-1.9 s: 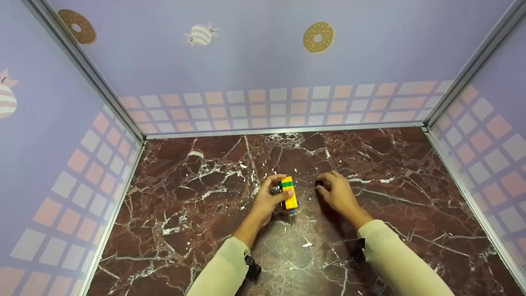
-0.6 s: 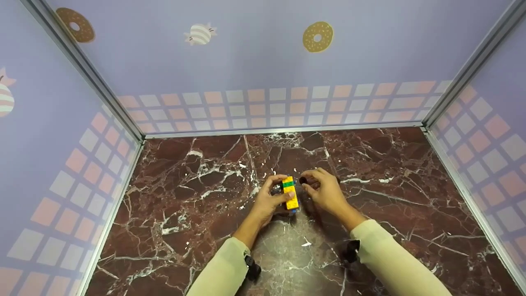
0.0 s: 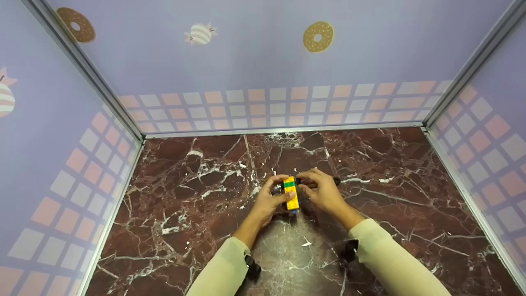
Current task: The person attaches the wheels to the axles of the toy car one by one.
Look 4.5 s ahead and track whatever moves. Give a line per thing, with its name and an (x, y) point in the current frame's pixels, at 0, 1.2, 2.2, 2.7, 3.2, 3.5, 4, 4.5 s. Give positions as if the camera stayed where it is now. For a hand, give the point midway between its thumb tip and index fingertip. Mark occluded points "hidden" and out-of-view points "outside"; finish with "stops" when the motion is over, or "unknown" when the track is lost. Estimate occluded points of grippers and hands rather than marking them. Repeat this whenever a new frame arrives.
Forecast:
right hand: (295, 178) (294, 178) (293, 178) (294, 178) (294, 177) (296, 175) (310, 174) (322, 176)

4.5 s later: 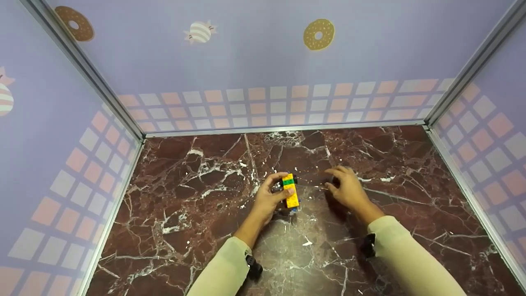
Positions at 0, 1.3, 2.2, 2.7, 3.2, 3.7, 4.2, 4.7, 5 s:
small black toy wheel: (335, 180) (337, 185) (322, 186) (312, 188) (305, 193) (302, 196) stops
right hand: (322, 175) (333, 182) (318, 183) (308, 186) (302, 191) (300, 194) stops

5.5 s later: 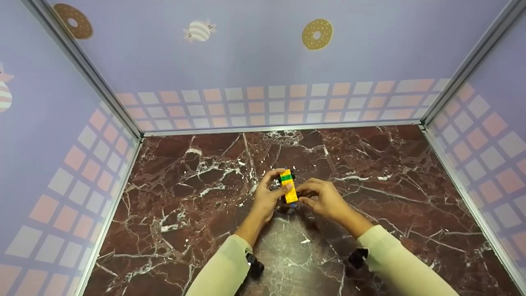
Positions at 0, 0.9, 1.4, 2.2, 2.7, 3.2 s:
yellow and green toy brick car: (288, 187) (289, 189) (292, 191) (294, 193) stops

